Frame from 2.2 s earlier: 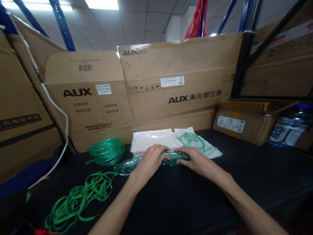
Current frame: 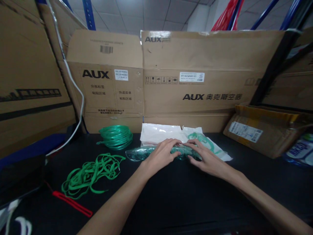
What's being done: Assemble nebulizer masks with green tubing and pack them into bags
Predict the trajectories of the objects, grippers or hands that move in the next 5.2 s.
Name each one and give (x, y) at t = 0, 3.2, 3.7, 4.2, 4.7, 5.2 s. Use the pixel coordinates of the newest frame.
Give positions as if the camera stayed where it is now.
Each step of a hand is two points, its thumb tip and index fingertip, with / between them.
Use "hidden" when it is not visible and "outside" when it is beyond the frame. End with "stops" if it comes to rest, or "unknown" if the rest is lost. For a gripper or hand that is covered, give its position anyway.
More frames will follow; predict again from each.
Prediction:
white packaging bag: (206, 144) (176, 132) (170, 133) stops
coiled green tubing: (204, 142) hidden hidden (192, 188) (196, 185) (191, 184)
clear green nebulizer mask: hidden hidden hidden (181, 178) (176, 174) (175, 180)
green elastic strap: hidden hidden hidden (178, 180) (182, 198) (182, 198)
left hand: (181, 153)/(184, 145) (170, 130)/(166, 143) unknown

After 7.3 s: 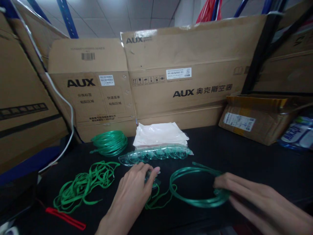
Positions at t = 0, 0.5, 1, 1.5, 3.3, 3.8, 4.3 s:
coiled green tubing: (200, 186) (192, 178) (176, 153) (175, 155) (123, 127) (109, 132) (109, 137)
clear green nebulizer mask: (150, 179) (147, 183) (145, 186) stops
left hand: (156, 169)/(155, 175) (166, 164)/(157, 144) (162, 147)/(164, 152) (165, 147)/(167, 150) (120, 119)/(118, 119) unknown
right hand: (232, 202)/(217, 180) (199, 162)/(188, 161) (191, 146)/(182, 129) (185, 147)/(180, 145) (131, 122)/(131, 125) (115, 127)/(118, 127) (123, 135)/(125, 135)

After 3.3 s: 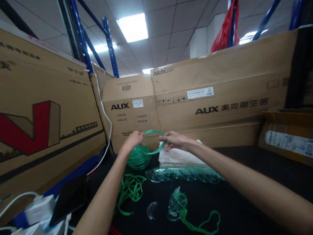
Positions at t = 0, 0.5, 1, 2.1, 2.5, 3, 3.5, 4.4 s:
coiled green tubing: (151, 142) (137, 145) (141, 150) hidden hidden hidden hidden hidden
clear green nebulizer mask: (175, 205) (175, 205) (175, 205) (177, 191) (174, 179) (180, 166) (186, 171) (187, 172)
green elastic strap: (198, 221) (198, 221) (198, 221) (188, 195) (173, 199) (178, 182) (179, 182) (178, 189)
right hand: (158, 138)/(158, 140) (142, 141)/(144, 142) (153, 150)/(154, 150) (188, 191)/(177, 184) (178, 192)/(171, 164) (181, 171)/(182, 171) (178, 174)/(180, 169) (180, 172)/(178, 174)

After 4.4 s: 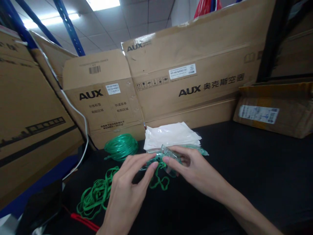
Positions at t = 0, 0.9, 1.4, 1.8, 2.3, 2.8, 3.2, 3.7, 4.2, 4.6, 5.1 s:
clear green nebulizer mask: (168, 159) (171, 154) (162, 161) (165, 162) (172, 144) (164, 162) (178, 137) (174, 141) (169, 144) (166, 149) (160, 159)
green elastic strap: (160, 178) (158, 171) (156, 180) (158, 183) (161, 187) (155, 196) (160, 198) (91, 184) (108, 184) (119, 184) hidden
metal nose clip: hidden hidden hidden hidden hidden hidden hidden hidden hidden (164, 149) (156, 161)
left hand: (155, 165)/(158, 159) (143, 157)/(145, 157) (153, 162)/(153, 160) (154, 163)/(158, 166) (161, 171)/(164, 178) (149, 165)/(155, 165) (157, 169)/(159, 175) (85, 155)/(86, 155) (111, 168)/(113, 165) (126, 179)/(127, 169) (153, 158)/(159, 156)
right hand: (162, 159)/(160, 162) (163, 154)/(159, 153) (160, 170)/(151, 154) (158, 174)/(152, 155) (169, 150)/(163, 141) (163, 169)/(151, 158) (177, 142)/(172, 136) (173, 145)/(169, 137) (169, 150)/(164, 141) (164, 157)/(161, 145) (164, 162)/(155, 154)

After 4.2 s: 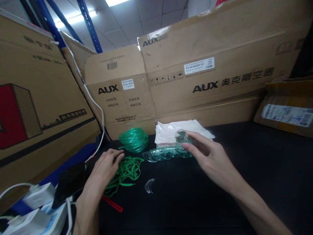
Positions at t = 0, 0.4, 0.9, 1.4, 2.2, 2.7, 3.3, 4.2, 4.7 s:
clear green nebulizer mask: (182, 138) (178, 142) (173, 151) (172, 150) (174, 153) (176, 156) (178, 151) (180, 158) (180, 161)
green elastic strap: (121, 170) (131, 172) hidden hidden hidden hidden hidden hidden hidden
metal nose clip: hidden (177, 142) (169, 152) (168, 150) (167, 154) (171, 156) (174, 150) (175, 153) (173, 160)
left hand: (125, 156)/(126, 154) (138, 167)/(138, 158) (167, 149)/(172, 149) (168, 150)/(173, 147) (168, 153)/(172, 150) (174, 157)/(174, 151) (174, 155)/(176, 158) (174, 155)/(174, 155) (174, 167)/(177, 152)
right hand: (183, 143)/(178, 134) (177, 149)/(174, 139) (177, 154)/(169, 146) (176, 152)/(169, 141) (175, 153)/(170, 142) (175, 157)/(168, 146) (177, 150)/(170, 142) (177, 152)/(167, 146) (174, 153)/(166, 153)

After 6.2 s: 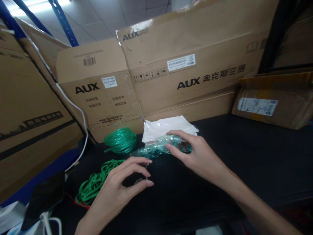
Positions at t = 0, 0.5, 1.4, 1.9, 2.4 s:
clear green nebulizer mask: (169, 144) (186, 145) (219, 138) (204, 142) (199, 146)
metal nose clip: (146, 172) (141, 185) hidden hidden hidden
left hand: (151, 180)/(149, 178) (144, 192)/(147, 173) (174, 158)/(174, 149) (188, 142)/(192, 140) (187, 142)/(191, 139)
right hand: (168, 145)/(165, 138) (185, 148)/(181, 138) (219, 141)/(216, 133) (205, 144)/(200, 137) (203, 149)/(196, 141)

